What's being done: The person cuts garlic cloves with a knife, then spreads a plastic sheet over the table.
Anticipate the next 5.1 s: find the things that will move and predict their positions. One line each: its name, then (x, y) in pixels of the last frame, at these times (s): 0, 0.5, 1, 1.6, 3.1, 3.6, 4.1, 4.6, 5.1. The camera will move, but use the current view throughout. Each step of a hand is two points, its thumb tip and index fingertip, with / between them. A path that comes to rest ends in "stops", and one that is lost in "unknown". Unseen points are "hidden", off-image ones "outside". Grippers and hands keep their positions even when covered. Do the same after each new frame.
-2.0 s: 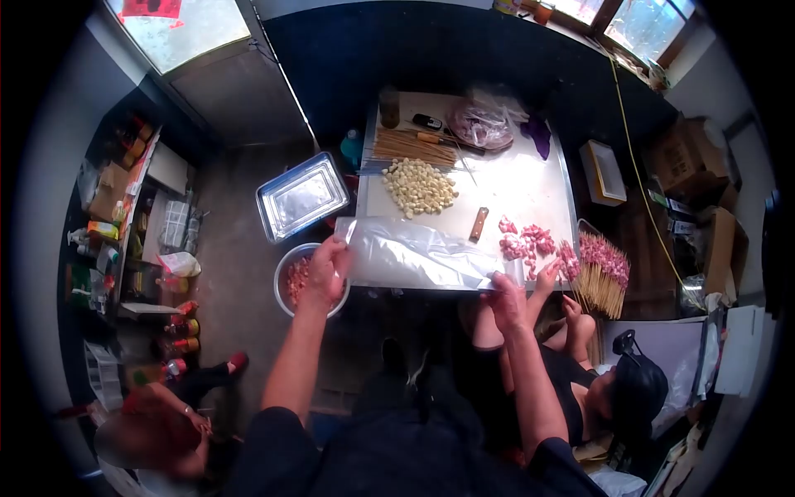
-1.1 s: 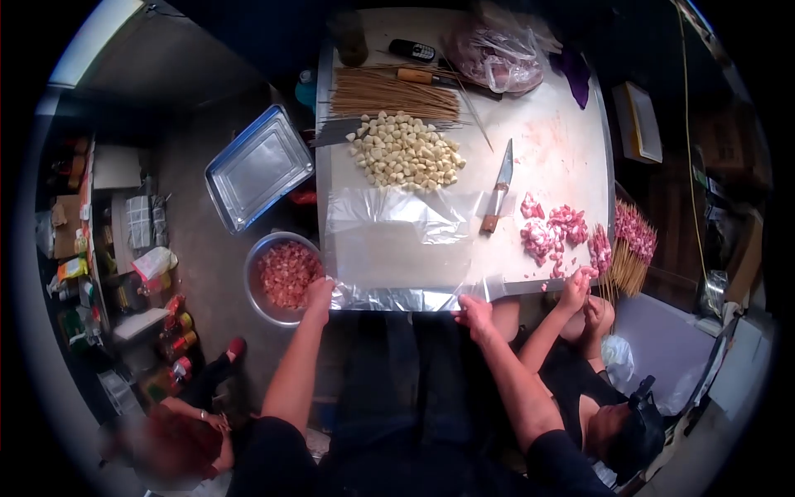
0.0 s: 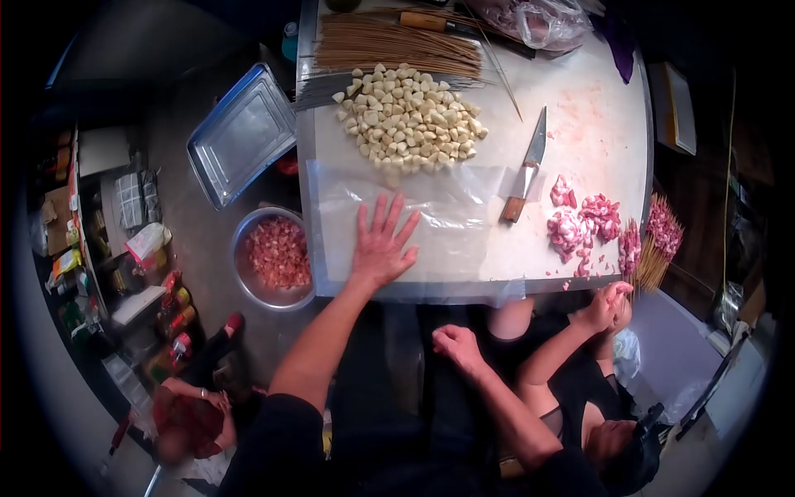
right hand: (433, 333)/(433, 337) (461, 176)/(468, 155) (436, 212)/(437, 213) (405, 183)/(396, 183) (376, 183)/(363, 169) (414, 185)/(406, 176) (452, 172)/(450, 161) (449, 175)/(452, 175) (414, 209)/(407, 177)

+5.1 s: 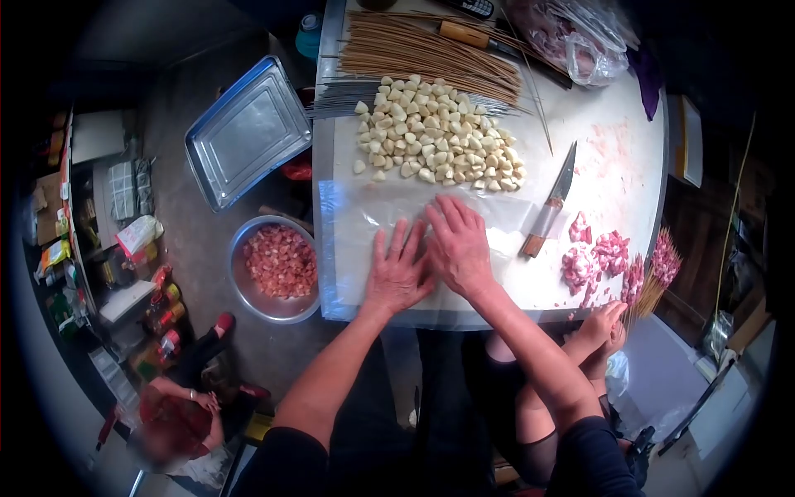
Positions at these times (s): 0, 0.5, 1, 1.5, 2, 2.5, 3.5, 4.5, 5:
clear plastic sheet: (420, 255) (421, 254) (421, 253) (418, 249) (423, 252) (411, 247) (386, 258) stops
small wooden folding stool: hidden hidden hidden hidden hidden hidden (304, 398) (350, 359) (338, 338)
left hand: (431, 277)/(434, 239) (431, 276)/(437, 239) (403, 234)/(399, 201) (362, 207)/(357, 174) (395, 233)/(395, 197) (338, 358)/(326, 342) (327, 396)/(326, 392) (389, 379)/(390, 373) (366, 356)/(368, 344)
right hand: (438, 239)/(435, 206) (458, 256)/(461, 225) (455, 254)/(459, 222) (456, 255)/(459, 221) (455, 255)/(460, 223) (453, 253)/(460, 221) (405, 379)/(399, 366) (415, 346)/(411, 337) (426, 343)/(424, 333)

